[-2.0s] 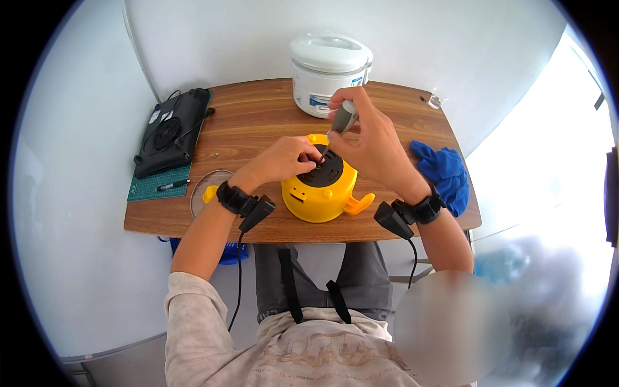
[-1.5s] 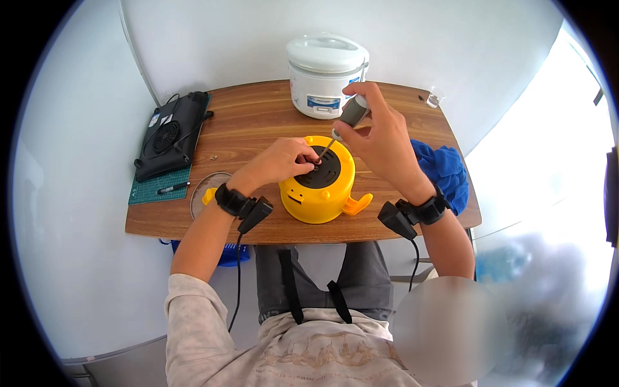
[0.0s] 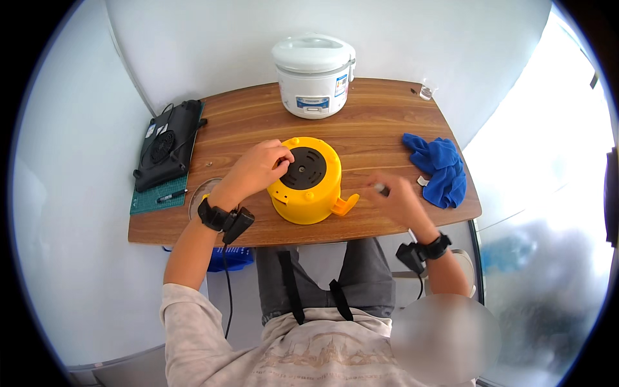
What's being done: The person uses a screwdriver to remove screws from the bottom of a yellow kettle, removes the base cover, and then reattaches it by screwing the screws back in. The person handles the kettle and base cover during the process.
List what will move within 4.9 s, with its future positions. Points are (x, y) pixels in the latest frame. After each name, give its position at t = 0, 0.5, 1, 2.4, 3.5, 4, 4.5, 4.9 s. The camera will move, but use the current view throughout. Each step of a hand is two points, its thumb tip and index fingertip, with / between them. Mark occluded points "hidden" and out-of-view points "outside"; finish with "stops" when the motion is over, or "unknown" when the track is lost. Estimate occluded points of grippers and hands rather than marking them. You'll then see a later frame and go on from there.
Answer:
grey and white screwdriver: (380, 190) (352, 210) (356, 205) (351, 208) stops
right hand: (368, 189)/(369, 178) (332, 218)/(336, 204) (338, 209)/(340, 203) stops

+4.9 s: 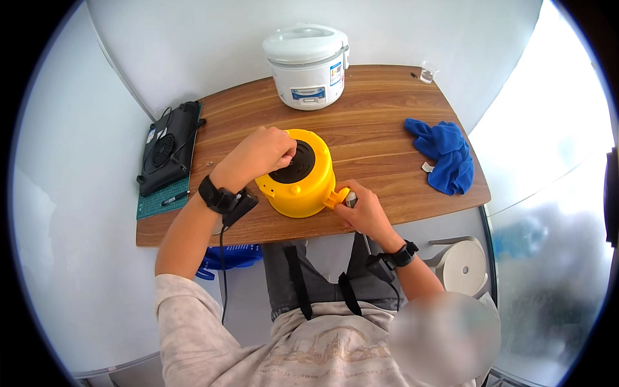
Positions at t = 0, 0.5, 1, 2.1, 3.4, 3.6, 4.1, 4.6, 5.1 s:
yellow kettle with black base: (296, 173) (297, 173) (297, 173) (297, 173) (297, 173) (297, 173) (297, 173) (295, 179) (301, 186)
grey and white screwdriver: (350, 199) (408, 182) (335, 168) (317, 190) (332, 211) (350, 218) (378, 212) (363, 191) (369, 170)
left hand: (286, 158)/(286, 156) (286, 168)/(291, 157) (289, 170)/(295, 156) (291, 169)/(298, 156) (287, 158)/(289, 157) (288, 159)/(290, 157) (291, 161)/(290, 158) (290, 169)/(289, 167) (293, 178)/(296, 176)
right hand: (337, 204)/(338, 194) (402, 153)/(408, 160) (335, 179)/(349, 162) (336, 214)/(319, 196) (340, 238)/(325, 222) (354, 243)/(344, 228) (377, 231)/(377, 200) (343, 197)/(353, 184) (354, 183)/(352, 175)

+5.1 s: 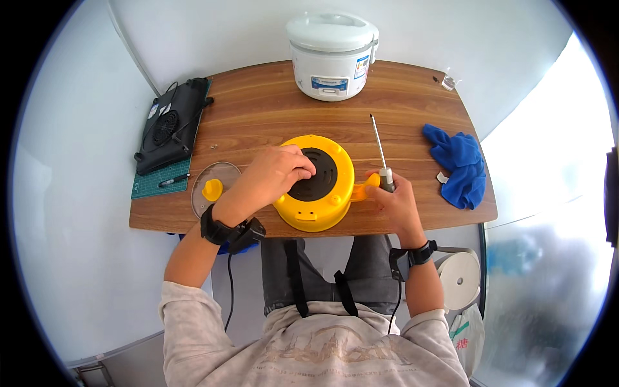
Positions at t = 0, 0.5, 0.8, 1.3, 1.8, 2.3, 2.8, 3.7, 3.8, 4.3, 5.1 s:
yellow kettle with black base: (313, 183) (322, 186) (326, 188) (325, 188) stops
grey and white screwdriver: (386, 174) (394, 168) (395, 169) (394, 170) (394, 170) (395, 170) (416, 175) (359, 158) (359, 158) (348, 155) (342, 147)
left hand: (307, 174)/(310, 172) (315, 177)/(324, 170) (313, 185)/(321, 178) (314, 188)/(321, 177) (312, 188)/(316, 182) (315, 186)/(318, 180) (316, 182)/(319, 176) stops
right hand: (369, 186)/(367, 176) (377, 182)/(374, 173) (379, 183)/(376, 174) (379, 183)/(375, 174) (378, 180)/(375, 171) (380, 179)/(378, 170) (428, 189)/(431, 171) (378, 157)/(377, 132) (376, 157)/(375, 132) (365, 155)/(362, 132) (358, 141)/(347, 119)

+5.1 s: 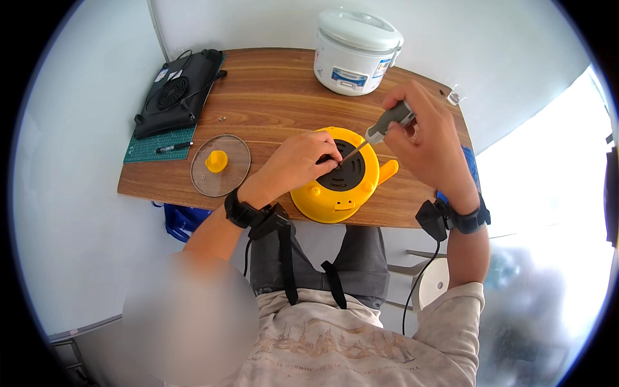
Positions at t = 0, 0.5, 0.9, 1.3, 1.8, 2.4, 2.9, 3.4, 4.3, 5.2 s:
grey and white screwdriver: (379, 131) (364, 129) (365, 127) (365, 132) (362, 129) (352, 134) (358, 131) (358, 128) (357, 131) (353, 132)
right hand: (394, 128)/(391, 107) (384, 120)/(363, 84) (378, 118)/(371, 83) (347, 128)/(380, 105) (351, 122)/(364, 86) (343, 117)/(378, 110) (345, 110)/(384, 111) (350, 107)/(386, 102) (370, 122)/(367, 89) (364, 125)/(364, 100)

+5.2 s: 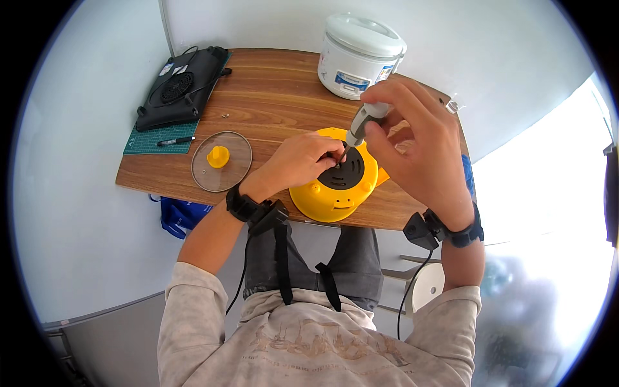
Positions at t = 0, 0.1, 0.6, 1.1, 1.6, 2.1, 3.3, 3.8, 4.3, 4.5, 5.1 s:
grey and white screwdriver: (358, 132) (359, 132) (365, 132) (356, 128) (375, 139) (405, 142) (415, 158) (410, 155) (397, 147) (390, 144) (377, 133)
right hand: (368, 125)/(370, 101) (373, 127)/(372, 102) (347, 120)/(391, 107) (343, 128)/(366, 100) (372, 134)/(391, 109) (409, 128)/(426, 111) (423, 144)/(437, 129) (417, 142)/(432, 126) (402, 136)/(417, 118) (394, 131)/(409, 112) (378, 122)/(392, 100)

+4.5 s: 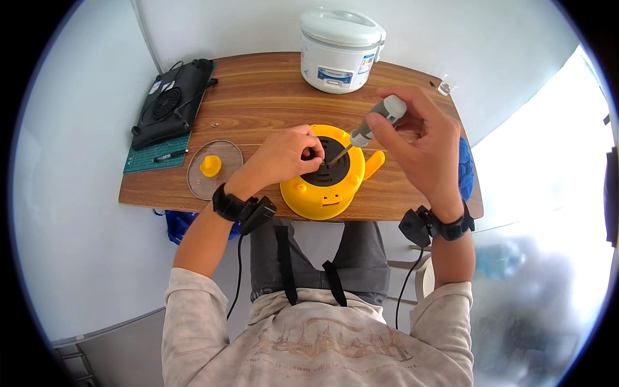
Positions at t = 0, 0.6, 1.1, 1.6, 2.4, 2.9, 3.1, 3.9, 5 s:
grey and white screwdriver: (366, 133) (352, 123) (350, 122) (337, 119) (331, 121) (342, 123) (344, 123) (344, 126) (340, 161)
right hand: (368, 119)/(382, 97) (350, 112)/(364, 87) (348, 112)/(358, 81) (340, 117)/(345, 80) (314, 122)/(343, 88) (327, 118)/(356, 88) (331, 117)/(364, 87) (328, 122)/(360, 93) (325, 177)/(344, 144)

